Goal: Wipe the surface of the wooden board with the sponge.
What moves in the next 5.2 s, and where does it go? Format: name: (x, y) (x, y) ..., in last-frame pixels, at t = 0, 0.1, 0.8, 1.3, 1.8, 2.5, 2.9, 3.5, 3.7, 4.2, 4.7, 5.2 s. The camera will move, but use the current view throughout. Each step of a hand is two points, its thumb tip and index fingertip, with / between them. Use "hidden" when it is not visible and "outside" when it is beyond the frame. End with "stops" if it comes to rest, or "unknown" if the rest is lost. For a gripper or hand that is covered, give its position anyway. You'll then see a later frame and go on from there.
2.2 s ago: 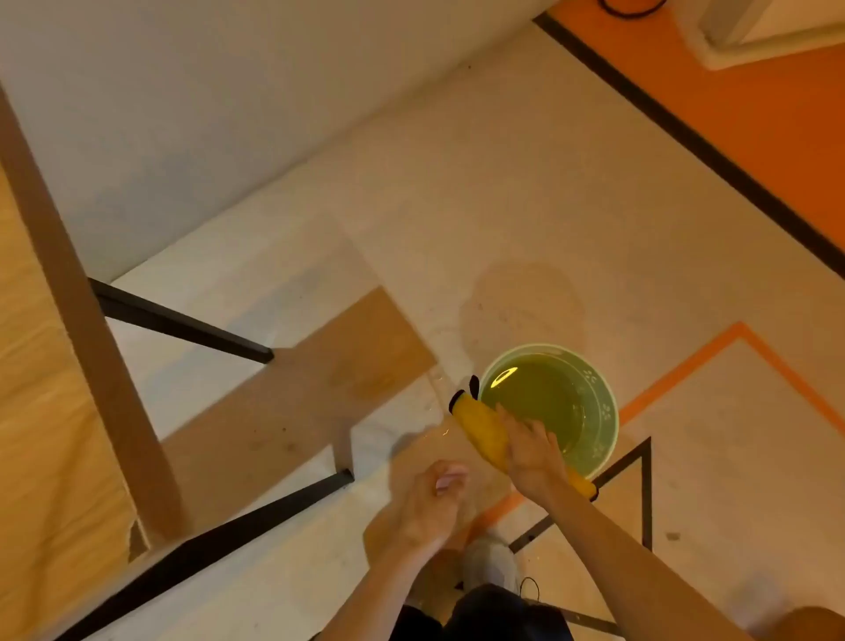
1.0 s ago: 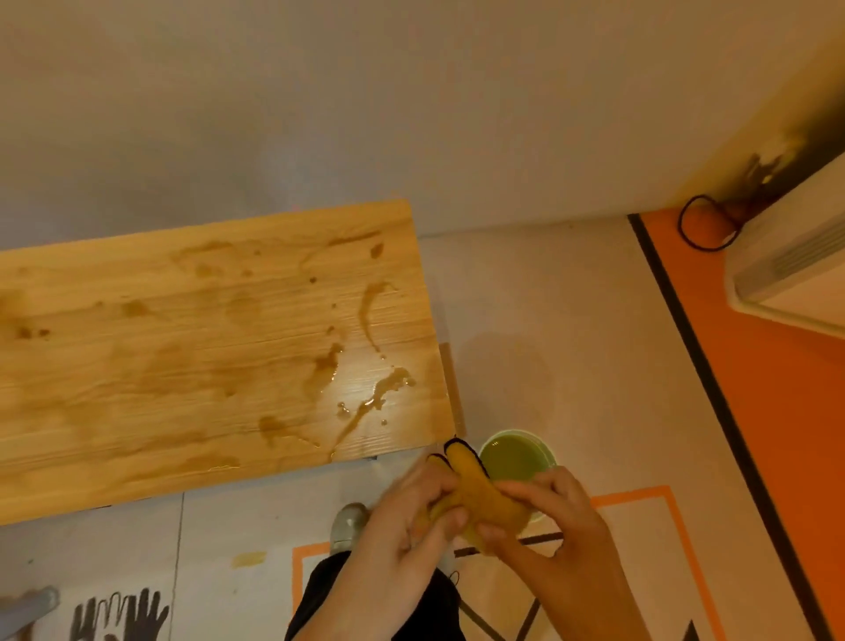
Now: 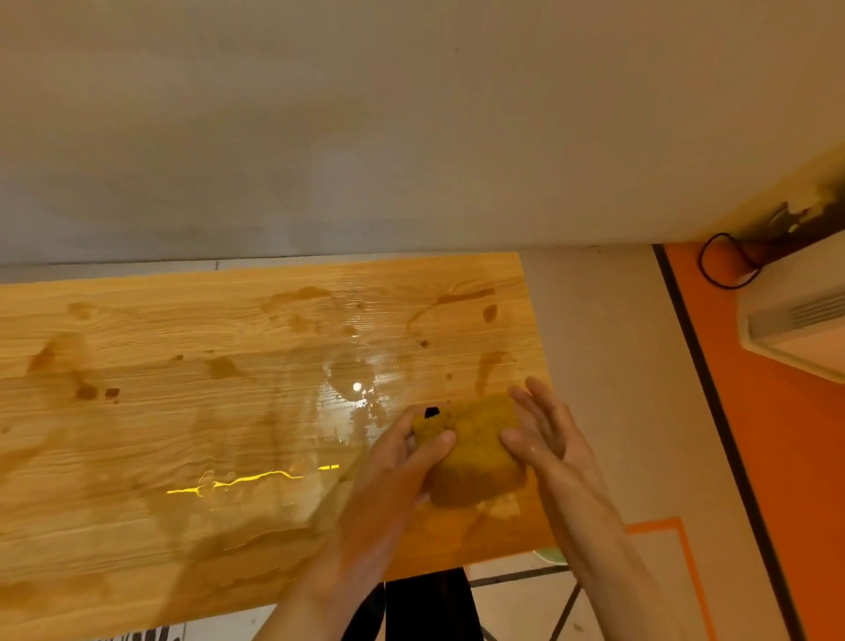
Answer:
yellow sponge cloth with black trim: (471, 449) (480, 429) (500, 275) (499, 265) (509, 266) (418, 270) (435, 346) (433, 281) (441, 321) (465, 316) (495, 320) (523, 345)
left hand: (457, 430)/(461, 408) (463, 407)/(473, 389) (371, 323)/(359, 291) (358, 326)/(346, 291) (357, 326)/(347, 293) (356, 326)/(346, 290) (354, 326)/(344, 290) (355, 324)/(345, 286) (357, 327)/(346, 289) (371, 391)/(355, 345) stops
right hand: (495, 433)/(513, 382) (511, 390)/(469, 378) (480, 295)/(489, 269) (478, 272)/(485, 242) (490, 273)/(506, 243) (404, 283)/(406, 248) (415, 370)/(417, 332) (412, 293)/(417, 259) (420, 339)/(427, 301) (447, 327)/(455, 291) (474, 333)/(480, 298) (505, 362)/(511, 325)

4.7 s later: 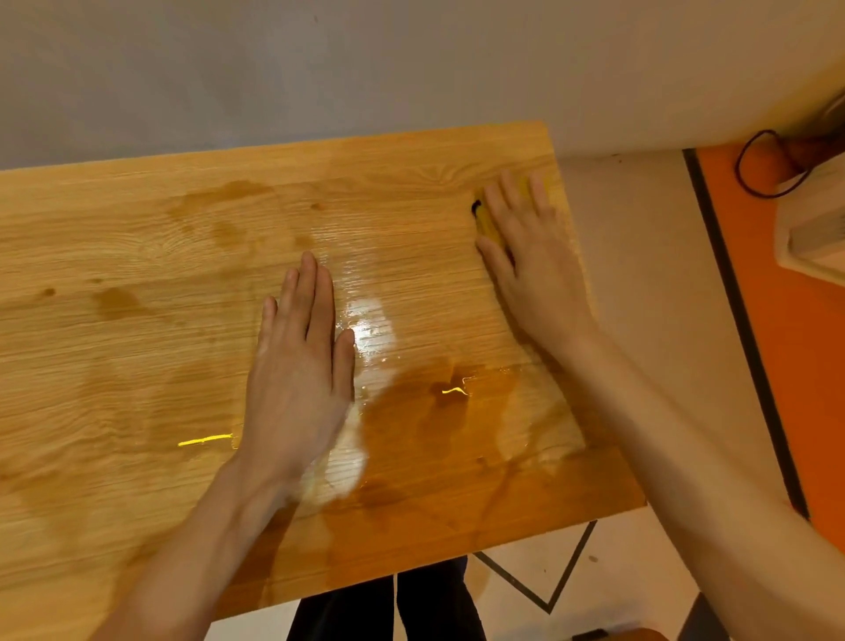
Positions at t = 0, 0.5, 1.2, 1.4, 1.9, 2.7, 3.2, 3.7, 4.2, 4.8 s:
yellow sponge cloth with black trim: (516, 214) (557, 248) (567, 329) (451, 358) (413, 403) (572, 388) (520, 360) (444, 492) (513, 484) (606, 366)
left hand: (342, 325)/(318, 265) (344, 328)/(317, 265) (360, 403)/(330, 341) (356, 398)/(326, 337) (358, 399)/(327, 338) (354, 438)/(327, 372) (350, 447)/(325, 385) (354, 449)/(326, 385) (353, 448)/(328, 383) (404, 385)/(374, 327)
right hand: (486, 235)/(493, 183) (531, 274)/(538, 221) (537, 345)/(552, 291) (415, 376)/(432, 315) (388, 430)/(387, 366) (534, 394)/(561, 344) (485, 377)/(500, 324) (419, 527)/(421, 465) (488, 505)/(492, 447) (598, 369)/(608, 322)

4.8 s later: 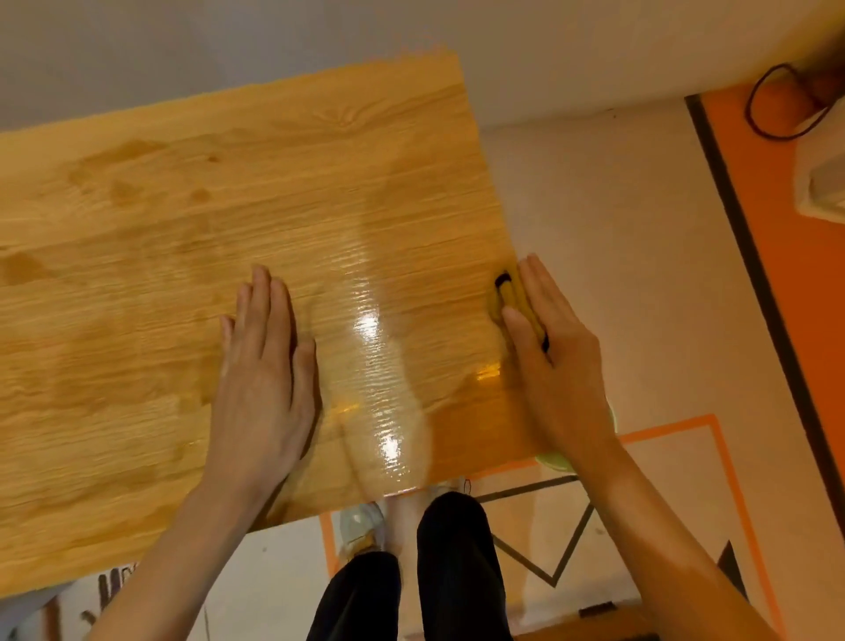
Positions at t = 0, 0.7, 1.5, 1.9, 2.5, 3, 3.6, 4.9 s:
yellow sponge cloth with black trim: (519, 304) (523, 223) (536, 322) (533, 392) (305, 475) (301, 490) (394, 445) (161, 491)
left hand: (302, 334)/(271, 278) (310, 335)/(280, 275) (307, 338)/(278, 278) (227, 402)/(213, 335) (159, 443)/(147, 377) (157, 445)/(140, 377) (98, 468)/(85, 402) (22, 425)/(1, 363)
right hand: (508, 307)/(521, 257) (505, 226)/(494, 198) (527, 338)/(544, 287) (525, 414)/(551, 349) (288, 515)/(285, 449) (283, 516)/(290, 460) (363, 465)/(384, 410) (138, 538)/(135, 472)

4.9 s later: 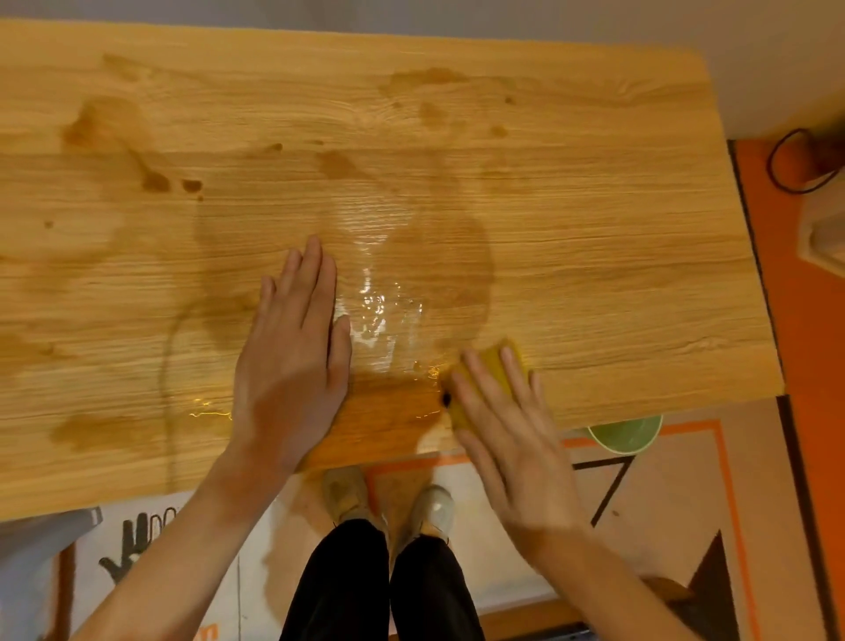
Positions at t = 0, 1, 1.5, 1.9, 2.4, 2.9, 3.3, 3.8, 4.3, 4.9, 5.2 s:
yellow sponge cloth with black trim: (487, 383) (446, 330) (569, 216) (572, 179) (573, 155) (557, 126) (529, 107) (505, 103) (471, 129) (390, 39) (365, 43)
left hand: (339, 311)/(320, 250) (337, 313)/(324, 254) (302, 243)/(275, 197) stops
right hand: (461, 423)/(456, 365) (410, 361)/(412, 306) (541, 226)/(561, 181) (546, 199)/(553, 156) (551, 171)/(564, 130) (535, 137)/(554, 99) (504, 127)/(511, 85) (477, 129)/(477, 83) (452, 161)/(451, 110) (367, 53)/(366, 9) (344, 63)/(337, 13)

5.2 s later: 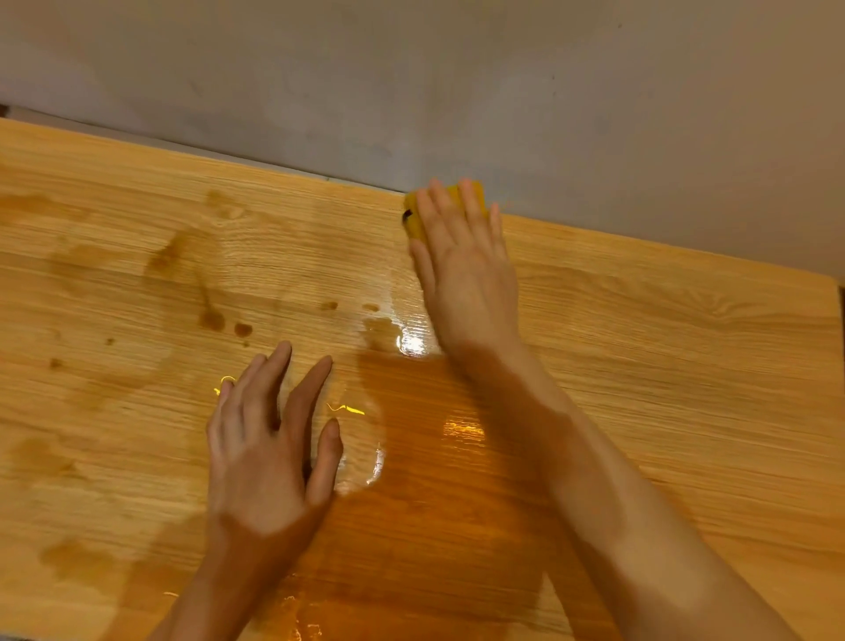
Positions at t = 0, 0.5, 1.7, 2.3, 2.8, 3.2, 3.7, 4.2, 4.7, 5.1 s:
yellow sponge cloth with black trim: (446, 218) (462, 201) (584, 232) (472, 222) (459, 226) (276, 287) (250, 353) (273, 360) (338, 311) (340, 374)
left hand: (327, 419)/(317, 356) (326, 421)/(314, 361) (325, 422)/(313, 362) (196, 412)/(189, 355) stops
right hand: (420, 236)/(427, 185) (438, 188)/(443, 198) (562, 230)/(590, 198) (443, 227)/(471, 189) (434, 233)/(457, 195) (250, 312)/(263, 254) (222, 386)/(231, 325) (244, 398)/(258, 337) (312, 336)/(330, 282) (313, 406)/(329, 349)

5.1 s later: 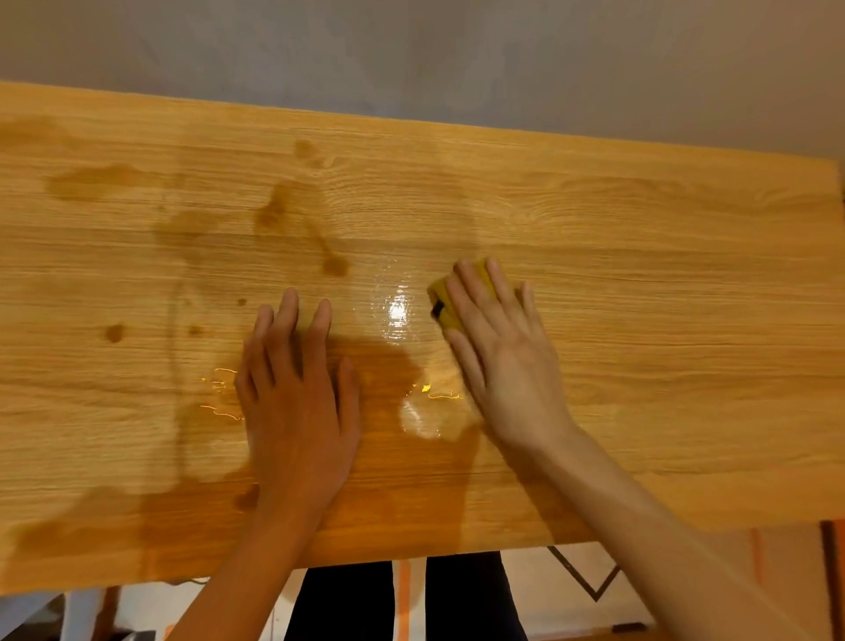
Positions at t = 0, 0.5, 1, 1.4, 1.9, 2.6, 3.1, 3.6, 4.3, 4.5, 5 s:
yellow sponge cloth with black trim: (469, 295) (596, 286) (594, 323) (599, 348) (624, 381) (422, 422) (420, 449) (432, 479) (592, 516) (490, 528) (379, 536)
left hand: (338, 358)/(314, 307) (338, 357)/(317, 305) (336, 358)/(314, 306) (336, 357)/(314, 305) (339, 356)/(318, 308) (321, 441)/(321, 393) stops
right hand: (450, 327)/(451, 276) (566, 296)/(581, 254) (576, 330)/(590, 290) (576, 364)/(590, 320) (599, 397)/(611, 351) (415, 449)/(399, 395) (398, 483)/(395, 424) (396, 507)/(413, 448) (551, 525)/(579, 497) (449, 545)/(494, 519) (342, 555)/(371, 530)

